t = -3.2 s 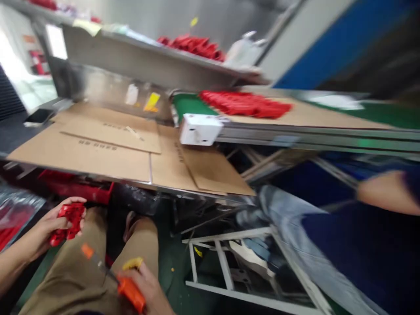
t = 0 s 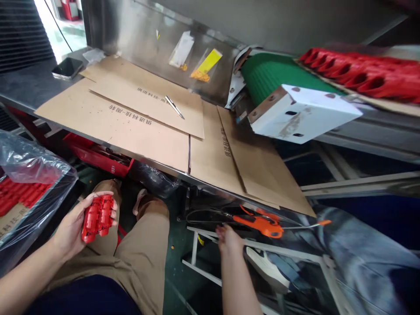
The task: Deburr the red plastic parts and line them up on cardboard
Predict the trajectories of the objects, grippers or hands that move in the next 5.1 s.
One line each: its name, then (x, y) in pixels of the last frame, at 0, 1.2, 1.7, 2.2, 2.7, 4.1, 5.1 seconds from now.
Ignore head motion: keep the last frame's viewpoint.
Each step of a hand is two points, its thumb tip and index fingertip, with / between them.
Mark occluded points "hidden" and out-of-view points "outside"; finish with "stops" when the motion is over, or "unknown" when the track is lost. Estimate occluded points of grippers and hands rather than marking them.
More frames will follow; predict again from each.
pair of red plastic parts: (98, 217) (72, 237) (70, 223) (58, 223) (64, 242) (64, 245) (68, 242)
slim deburring knife: (175, 107) (175, 107) (172, 104) (183, 95) (103, 299) (95, 297) (97, 292)
left hand: (96, 195)/(109, 195) (69, 209)/(88, 206) (55, 203)/(79, 200) (32, 205)/(71, 197) (43, 255)/(74, 209) (51, 264)/(75, 212) (58, 264)/(75, 212)
right hand: (227, 207)/(223, 210) (181, 160)/(176, 163) (168, 108)/(174, 106) (152, 118)/(152, 115) (73, 266)/(66, 245) (74, 271)/(66, 249) (77, 273)/(71, 249)

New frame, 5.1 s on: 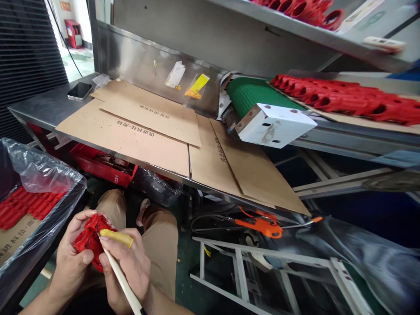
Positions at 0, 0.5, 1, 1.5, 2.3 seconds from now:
pair of red plastic parts: (93, 239) (93, 239) (94, 246) (81, 238) (64, 223)
slim deburring knife: (123, 280) (121, 284) (174, 245) (164, 242) (115, 225)
left hand: (90, 254)/(95, 214) (92, 250)/(95, 215) (61, 242)/(96, 211) (49, 222)/(94, 207) (33, 209)/(85, 197)
right hand: (108, 261)/(101, 241) (102, 253)/(98, 243) (155, 217)/(151, 210) (147, 219)/(144, 213) (117, 209)/(112, 201)

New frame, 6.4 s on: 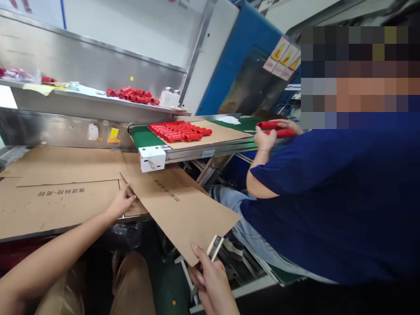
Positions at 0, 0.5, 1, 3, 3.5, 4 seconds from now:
slim deburring knife: (213, 251) (177, 205) (172, 207) (225, 241) (198, 202) (145, 213)
printed cardboard sheet: (178, 206) (168, 181) (168, 183) (152, 212) (169, 186) (175, 196)
second printed cardboard sheet: (71, 166) (76, 163) (74, 156) (76, 162) stops
left hand: (136, 191)/(134, 187) (89, 177)/(87, 172) (89, 169)/(87, 164) (115, 209)/(127, 201) (139, 196)/(136, 186) (102, 166)/(97, 161)
right hand: (188, 242)/(194, 246) (166, 194)/(172, 205) (163, 200)/(165, 214) (203, 233)/(214, 249) (190, 199)/(197, 207) (146, 213)/(140, 200)

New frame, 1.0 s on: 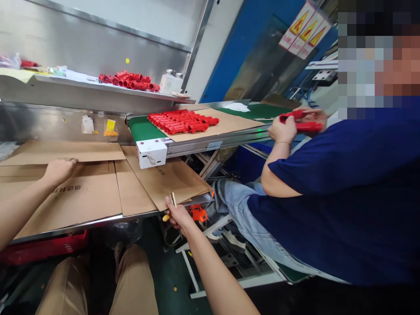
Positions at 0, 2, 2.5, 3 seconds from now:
slim deburring knife: (173, 205) (233, 244) (202, 200) (145, 212)
printed cardboard sheet: (169, 179) (152, 213) (170, 182) (177, 193)
left hand: (83, 166)/(80, 162) (111, 210)/(124, 201) (139, 194)/(135, 183) (97, 163)/(92, 157)
right hand: (164, 198)/(166, 212) (208, 235)/(220, 253) (193, 196)/(200, 205) (145, 212)/(140, 198)

